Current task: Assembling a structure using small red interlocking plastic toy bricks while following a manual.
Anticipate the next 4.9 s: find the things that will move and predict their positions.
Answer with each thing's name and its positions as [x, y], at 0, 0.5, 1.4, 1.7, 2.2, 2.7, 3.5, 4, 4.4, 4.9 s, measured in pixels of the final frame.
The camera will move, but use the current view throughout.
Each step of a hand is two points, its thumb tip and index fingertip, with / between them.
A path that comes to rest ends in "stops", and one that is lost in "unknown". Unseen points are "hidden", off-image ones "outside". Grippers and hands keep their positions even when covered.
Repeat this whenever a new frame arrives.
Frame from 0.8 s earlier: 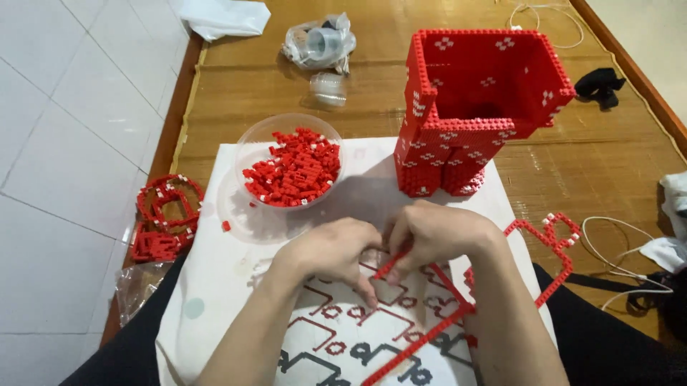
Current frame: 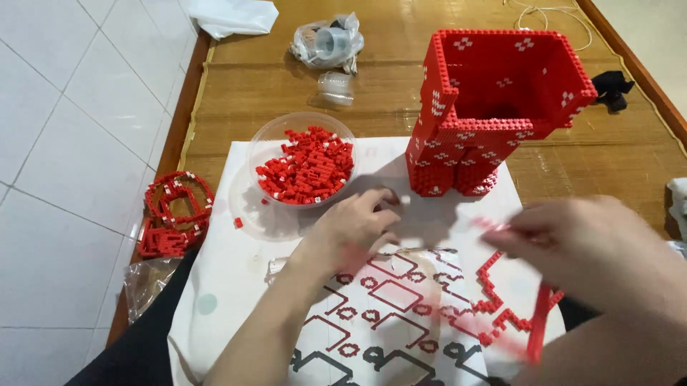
U-shaped red brick strip: [539, 316] [497, 300] [433, 281] [431, 279] [428, 279] [429, 278] [416, 259] [412, 265] stops
small white mallet: hidden hidden [401, 225] [386, 230] [398, 238] [381, 229] [368, 229] [370, 236] [364, 229] [356, 216]
left hand: [396, 238]/[387, 236] [391, 251]/[385, 229] [381, 236]/[392, 226] [374, 238]/[377, 231] [387, 244]/[391, 235] [367, 239]/[375, 232] [344, 248]/[357, 222] [347, 244]/[349, 242] [337, 240]/[347, 237] [336, 237]/[347, 232]
right hand: [475, 243]/[505, 262] [451, 259]/[471, 269] [415, 246]/[412, 239] [413, 250]/[414, 241] [408, 249]/[411, 241] [416, 253]/[413, 240] [393, 233]/[387, 207] [393, 231]/[394, 224] [400, 235]/[399, 218] [401, 241]/[400, 224]

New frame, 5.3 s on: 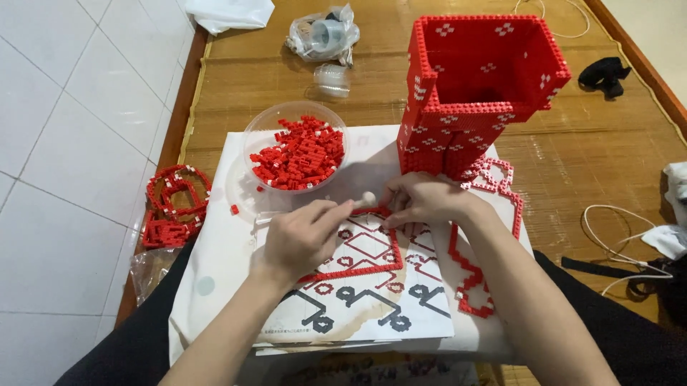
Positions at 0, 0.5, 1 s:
small white mallet: [364, 200] [346, 208] [326, 225]
left hand: [343, 217]/[353, 212] [321, 226]/[334, 219] [266, 264]/[300, 247]
right hand: [385, 222]/[384, 207] [385, 217]/[384, 204] [382, 232]/[384, 226]

